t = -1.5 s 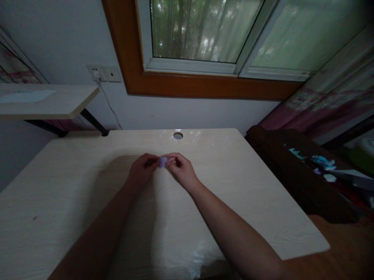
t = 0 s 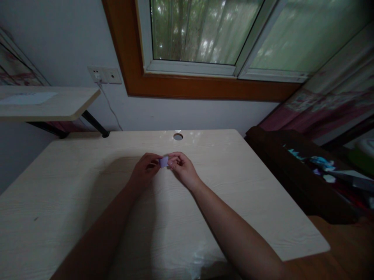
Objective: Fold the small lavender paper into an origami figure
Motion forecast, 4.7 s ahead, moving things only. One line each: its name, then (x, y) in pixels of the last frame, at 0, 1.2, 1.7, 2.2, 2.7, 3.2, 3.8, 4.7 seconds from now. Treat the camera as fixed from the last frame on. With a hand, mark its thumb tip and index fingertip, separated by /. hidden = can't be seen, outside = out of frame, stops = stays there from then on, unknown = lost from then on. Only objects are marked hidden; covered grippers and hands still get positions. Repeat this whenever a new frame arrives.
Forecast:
small lavender origami paper: (164, 162) (160, 166) (164, 175) (164, 183) (167, 180) (165, 167) (169, 164) (167, 162)
left hand: (159, 166)/(162, 160) (163, 169)/(162, 163) (164, 179)/(163, 173) (163, 185)/(163, 179) (161, 178)/(164, 178) (162, 169)/(160, 169) (162, 162)/(166, 162) (159, 159)/(164, 157)
right hand: (168, 163)/(170, 157) (168, 168)/(168, 162) (174, 179)/(175, 171) (169, 186)/(166, 185) (174, 179)/(170, 180) (173, 166)/(168, 162) (178, 155)/(169, 159) (174, 165)/(178, 150)

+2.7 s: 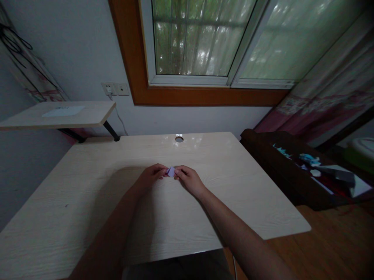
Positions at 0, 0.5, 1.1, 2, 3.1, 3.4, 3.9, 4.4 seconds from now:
small lavender origami paper: (171, 172) (169, 163) (171, 160) (170, 158) stops
left hand: (165, 170)/(167, 171) (166, 163)/(164, 164) (166, 159)/(169, 158) (163, 155)/(167, 154) (166, 158)/(161, 149) (163, 155)/(159, 151) stops
right hand: (176, 171)/(173, 173) (175, 161)/(171, 159) (179, 152)/(172, 156) (175, 160)/(178, 149) (178, 156)/(180, 149) (179, 155)/(182, 149) (179, 156)/(181, 151) (173, 161)/(175, 151)

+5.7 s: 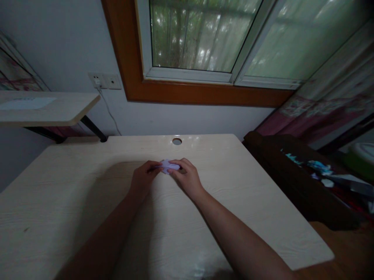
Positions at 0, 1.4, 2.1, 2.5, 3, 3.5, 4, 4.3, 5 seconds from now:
small lavender origami paper: (168, 166) (166, 168) (168, 167) (167, 164) (171, 165) (172, 170) (170, 173) (168, 172) (167, 169)
left hand: (162, 168)/(161, 166) (161, 168)/(162, 168) (159, 166)/(160, 168) (158, 165)/(158, 167) (160, 166)/(160, 168) (161, 166)/(161, 161) (163, 170)/(162, 158) (162, 171)/(160, 158) (164, 173)/(163, 164)
right hand: (170, 171)/(169, 164) (173, 167)/(171, 168) (178, 163)/(177, 165) (179, 162)/(179, 157) (177, 165)/(180, 154) (177, 166)/(179, 154) (175, 168)/(177, 160) (176, 167)/(177, 159) (173, 167)/(172, 161)

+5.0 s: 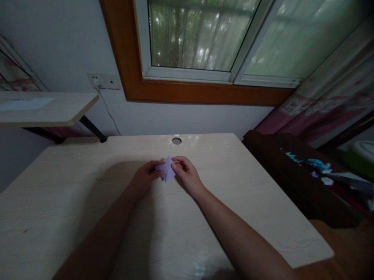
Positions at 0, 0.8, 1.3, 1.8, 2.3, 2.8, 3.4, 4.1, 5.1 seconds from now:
left hand: (163, 173)/(163, 164) (161, 167)/(161, 164) (162, 169)/(161, 166) (164, 170)/(163, 169) (164, 171)/(165, 171) (164, 171)/(165, 172) (164, 171)/(164, 170) (161, 165)/(157, 160) (159, 165)/(155, 156)
right hand: (173, 166)/(172, 160) (171, 168)/(169, 164) (170, 169)/(169, 168) (170, 171)/(167, 170) (170, 172)/(166, 171) (170, 172)/(167, 172) (169, 171)/(170, 172) (172, 168)/(171, 168) (171, 171)/(170, 163)

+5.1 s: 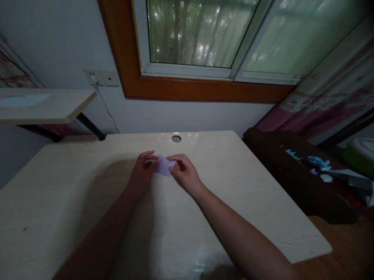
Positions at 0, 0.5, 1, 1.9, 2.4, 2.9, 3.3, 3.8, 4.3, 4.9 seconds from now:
left hand: (159, 163)/(154, 153) (161, 164)/(156, 156) (164, 170)/(159, 156) (161, 165)/(159, 163) (161, 166)/(161, 163) (160, 167)/(159, 161) (162, 168)/(159, 161) stops

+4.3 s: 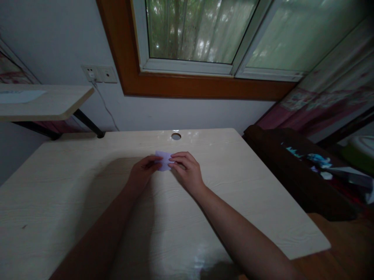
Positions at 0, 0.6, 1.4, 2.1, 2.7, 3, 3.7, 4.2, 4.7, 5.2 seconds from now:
small lavender origami paper: (163, 161) (163, 163) (164, 165) (165, 166) stops
left hand: (162, 165)/(160, 160) (163, 166)/(160, 160) (162, 165)/(161, 164) (163, 167)/(163, 167) (164, 168)/(164, 168) (165, 169)/(164, 165) (165, 168)/(163, 167) (165, 169)/(161, 165) (166, 169)/(163, 166) (166, 169)/(164, 166)
right hand: (171, 164)/(170, 161) (169, 166)/(168, 163) (169, 167)/(168, 166) (170, 167)/(167, 168) (169, 169)/(168, 170) (170, 167)/(169, 168) (169, 167)/(169, 167) (167, 169)/(167, 162) (168, 167)/(170, 163) (170, 164)/(172, 160)

